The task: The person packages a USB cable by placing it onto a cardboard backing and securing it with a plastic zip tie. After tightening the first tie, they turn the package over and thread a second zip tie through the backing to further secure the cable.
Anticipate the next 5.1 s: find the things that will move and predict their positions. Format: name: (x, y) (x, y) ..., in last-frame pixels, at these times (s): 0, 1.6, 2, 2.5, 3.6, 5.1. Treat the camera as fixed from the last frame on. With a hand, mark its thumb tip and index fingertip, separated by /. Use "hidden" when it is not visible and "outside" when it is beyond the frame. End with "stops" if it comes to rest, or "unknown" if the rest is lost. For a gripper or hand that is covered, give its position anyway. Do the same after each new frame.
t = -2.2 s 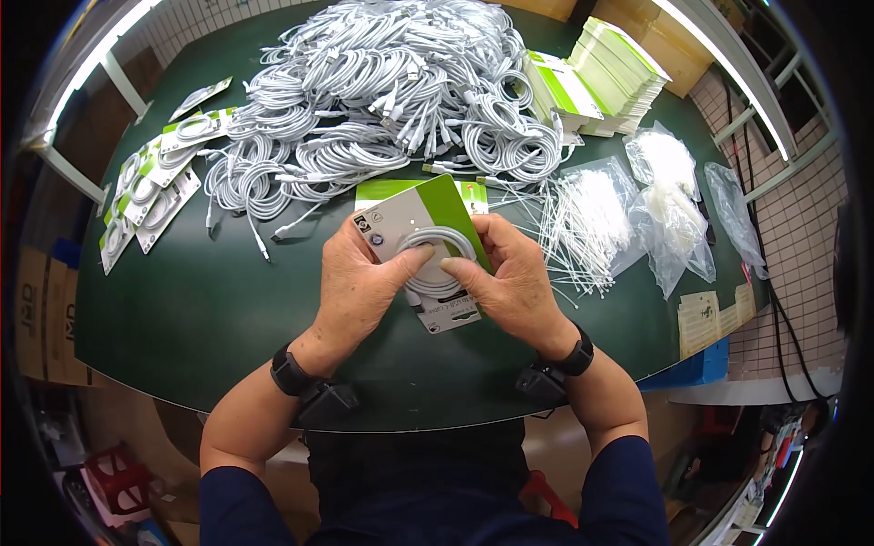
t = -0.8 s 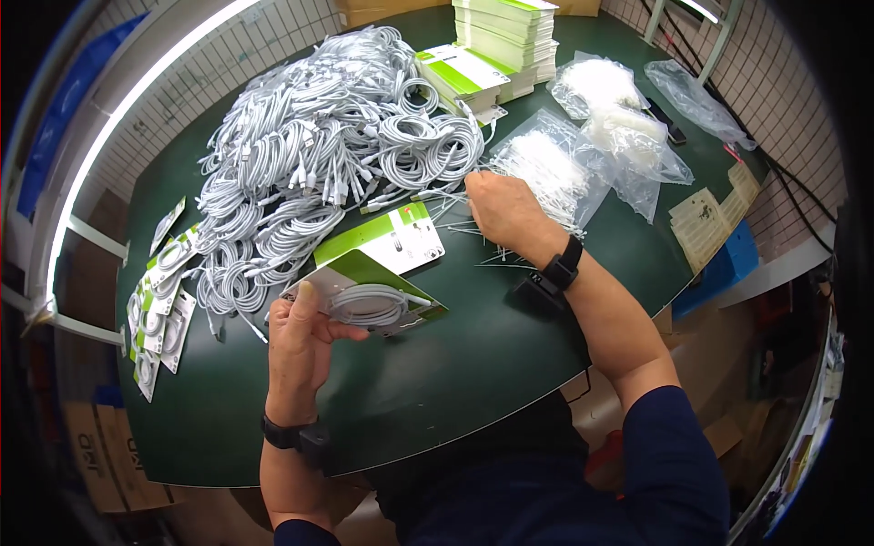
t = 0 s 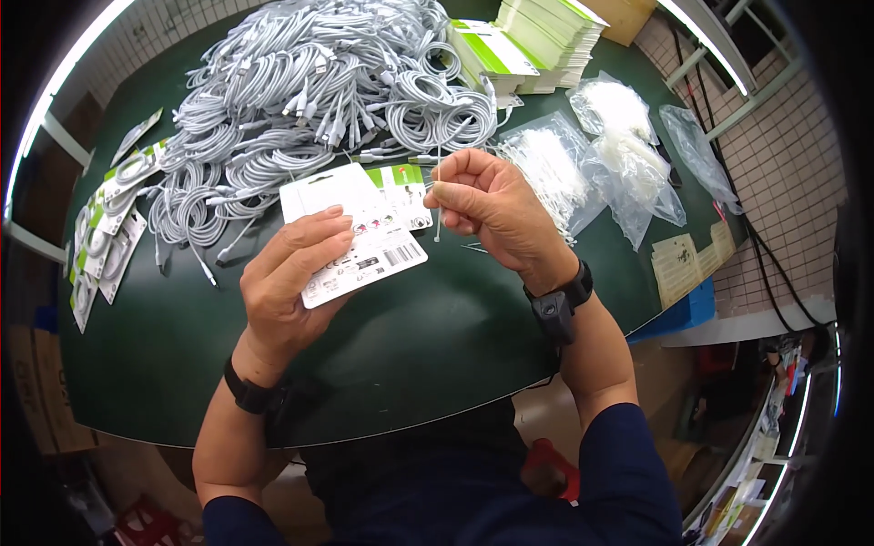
green and white backing card: (355, 235) (333, 221) (334, 226) (336, 228) (340, 231) (348, 248)
white zip tie: (438, 195) (436, 286) (436, 285) (432, 280) (412, 280) (316, 188)
left hand: (357, 270)/(348, 234) (364, 264)/(334, 256) (361, 267)/(334, 263) (363, 268)/(336, 269) (378, 278)/(349, 272) (314, 243)/(324, 220)
right hand: (435, 186)/(436, 182) (409, 275)/(405, 266) (405, 278)/(402, 271) (403, 278)/(403, 270) (396, 279)/(383, 272) (372, 273)/(378, 264)

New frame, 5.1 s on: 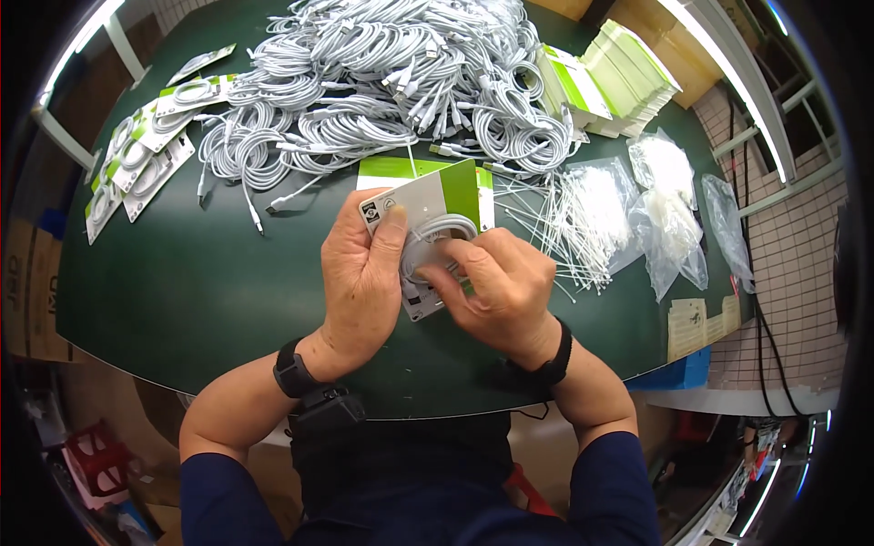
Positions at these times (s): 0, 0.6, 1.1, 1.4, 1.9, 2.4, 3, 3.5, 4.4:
green and white backing card: (427, 229) (448, 234) (429, 222) (429, 249) (446, 249) (443, 246) (442, 248) (439, 248) (445, 258)
coiled white USB cable: (440, 248) (467, 242) (436, 243) (429, 263) (446, 288) (447, 263) (442, 260) (442, 259) (445, 267)
white zip tie: (412, 162) (439, 183) (438, 261) (438, 270) (466, 252) (462, 245) (458, 282) (462, 277) (466, 248)
left hand: (396, 215)/(410, 196) (428, 263)/(443, 221) (399, 201)/(416, 174) (411, 205)/(432, 194) (439, 254)/(439, 211) (431, 246)/(421, 202) (430, 239)/(429, 208) (430, 240)/(427, 204) (436, 242)/(436, 213)
right hand: (437, 260)/(450, 252) (454, 252)/(467, 257) (451, 289)/(464, 285) (449, 292)/(460, 289) (457, 282)/(462, 273) (467, 263)/(473, 256) (452, 279)/(457, 272) (458, 284)/(462, 276) (462, 266)/(473, 250)

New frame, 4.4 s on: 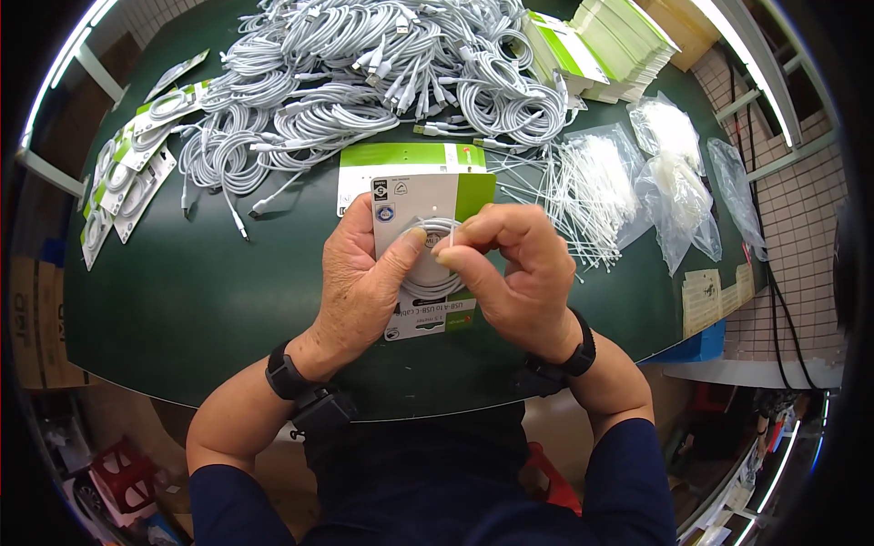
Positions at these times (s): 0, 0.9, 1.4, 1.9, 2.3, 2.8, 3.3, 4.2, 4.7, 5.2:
green and white backing card: (432, 248) (439, 252) (441, 252) (440, 254) (442, 253) (438, 265) (458, 279) (443, 283) (427, 269) (428, 222)
coiled white USB cable: (433, 258) (438, 265) (440, 266) (439, 268) (441, 276) (442, 281) (464, 296) (455, 300) (437, 286) (427, 210)
white zip tie: (452, 238) (444, 252) (446, 253) (446, 244) (441, 239) (455, 250) (463, 277) (444, 271) (432, 243) (427, 169)
left hand: (420, 233)/(419, 200) (423, 240)/(423, 203) (429, 244)/(425, 205) (433, 245)/(428, 210) (436, 251)/(430, 214) (438, 259)/(433, 214) (448, 284)/(443, 239) (443, 280)/(431, 226) (437, 250)/(416, 211) (399, 201)/(359, 147)
right hand: (450, 257)/(459, 239) (458, 253)/(452, 249) (458, 249)/(456, 241) (462, 231)/(455, 228) (460, 248)/(451, 242) (470, 248)/(462, 227) (476, 230)/(459, 237) (452, 212)/(479, 215) (513, 158)/(509, 167) (449, 207)/(427, 193)

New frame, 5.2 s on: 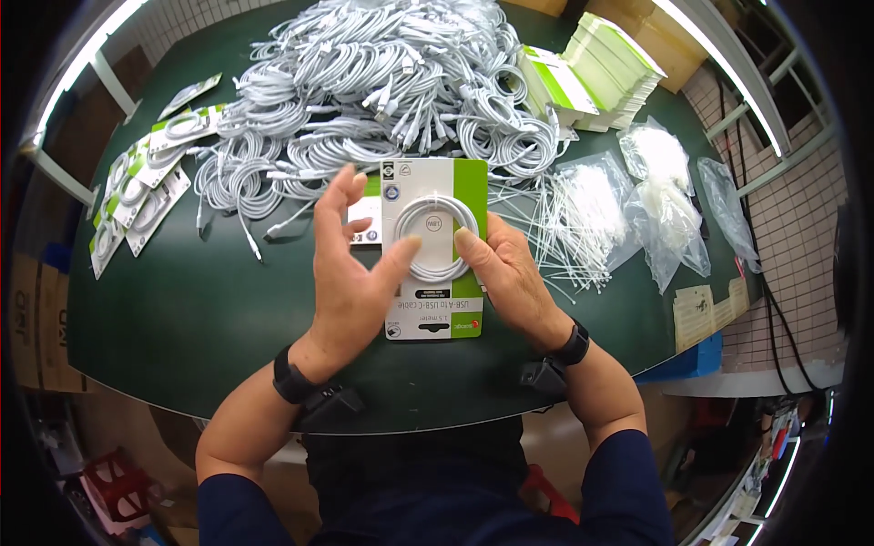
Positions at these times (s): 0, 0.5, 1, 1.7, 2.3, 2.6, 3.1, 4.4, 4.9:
green and white backing card: (434, 250) (427, 243) (435, 229) (252, 131) (195, 91) stops
coiled white USB cable: (434, 239) (441, 235) (452, 217) (221, 118) hidden hidden hidden hidden hidden
white zip tie: (434, 202) (438, 202) (457, 183) hidden hidden hidden hidden hidden hidden
coiled white USB cable: (254, 192) (254, 192) (254, 192) (254, 192) (254, 192) (252, 195) (258, 136) (449, 201) (448, 188)
left hand: (411, 231)/(376, 183) (442, 285)/(451, 266) (424, 237)/(404, 191) (208, 157)/(223, 156) (257, 186)/(238, 162) (243, 193)/(226, 183) (246, 140)/(225, 128) (435, 249)/(464, 205) (398, 205)/(420, 190)
right hand: (454, 237)/(434, 224) (462, 241)/(442, 220) (473, 222)/(453, 215) (475, 232)/(451, 221) (442, 265)/(432, 263) (440, 272)/(430, 269) (437, 275)/(428, 273) (451, 260)/(427, 259) (459, 248)/(415, 258)

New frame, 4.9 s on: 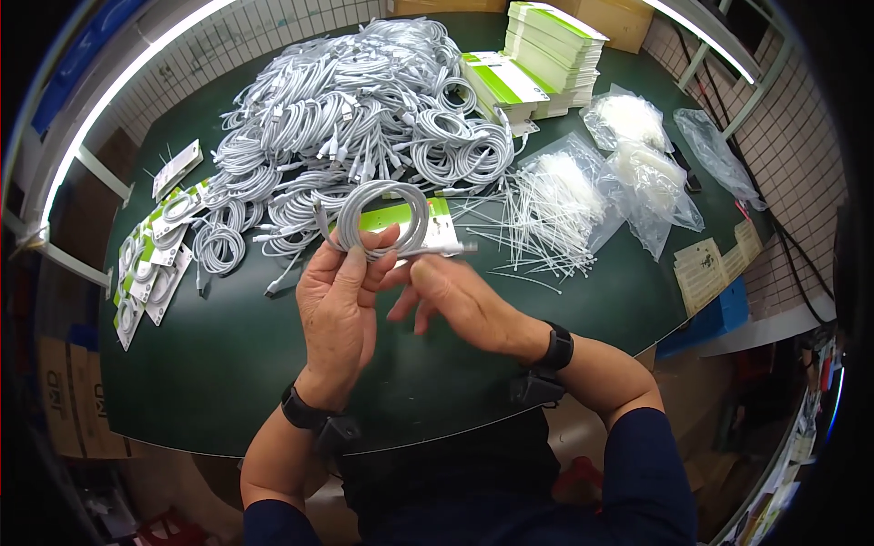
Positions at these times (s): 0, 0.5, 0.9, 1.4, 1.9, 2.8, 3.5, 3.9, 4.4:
coiled white USB cable: (382, 220) (402, 251) (390, 257) (371, 268) (386, 287) (385, 283) (401, 249) (386, 257) (410, 264)
left hand: (351, 243)/(369, 225) (356, 247)/(386, 236) (336, 235)/(370, 220) (323, 229)/(359, 218) (372, 243)/(388, 252) (379, 266)/(366, 235) (431, 293)/(440, 250) (412, 296)/(418, 286) (409, 310)/(422, 305)
right hand: (413, 269)/(383, 286) (441, 228)/(409, 248) (433, 241)/(407, 253) (403, 268)/(383, 272) (417, 255)/(400, 284) (410, 274)/(411, 301) (432, 233)/(417, 222) (421, 249)/(404, 225) (431, 305)/(408, 283)

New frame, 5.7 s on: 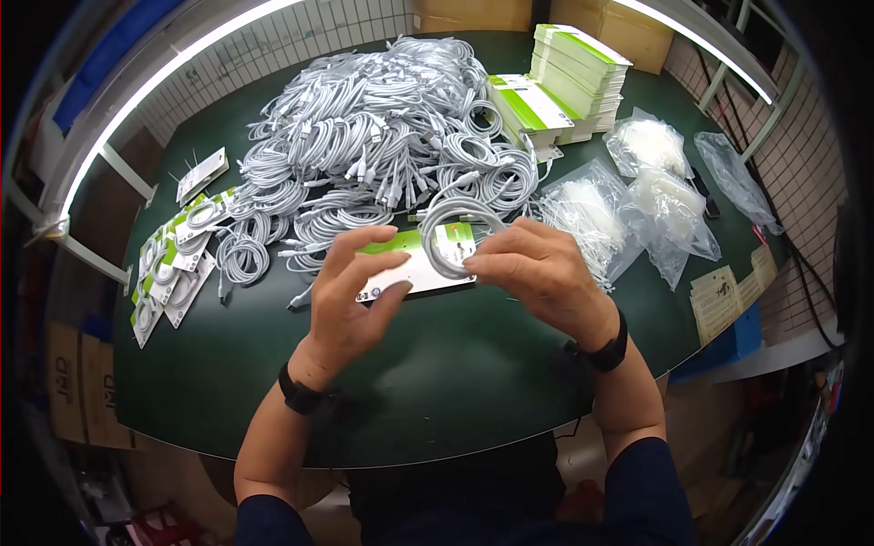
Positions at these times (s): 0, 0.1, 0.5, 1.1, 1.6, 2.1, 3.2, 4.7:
coiled white USB cable: (462, 238) (467, 229) (461, 230) (478, 209) (411, 279) (397, 311) (423, 271) (412, 297)
green and white backing card: (414, 262) (414, 262) (426, 261) (431, 253) (425, 319) (374, 359) (409, 284) (403, 303)
left hand: (418, 295)/(418, 266) (415, 285)/(409, 245) (419, 298)/(408, 238) (409, 269)/(406, 262) (413, 332)/(408, 325) (363, 348)/(403, 357) (414, 314)/(430, 295) (401, 295)/(411, 289)
right hand: (484, 277)/(473, 263) (485, 270)/(475, 255) (480, 268)/(471, 256) (485, 254)/(484, 236) (430, 309)/(420, 291) (427, 340)/(411, 333) (443, 317)/(434, 301) (437, 336)/(420, 327)

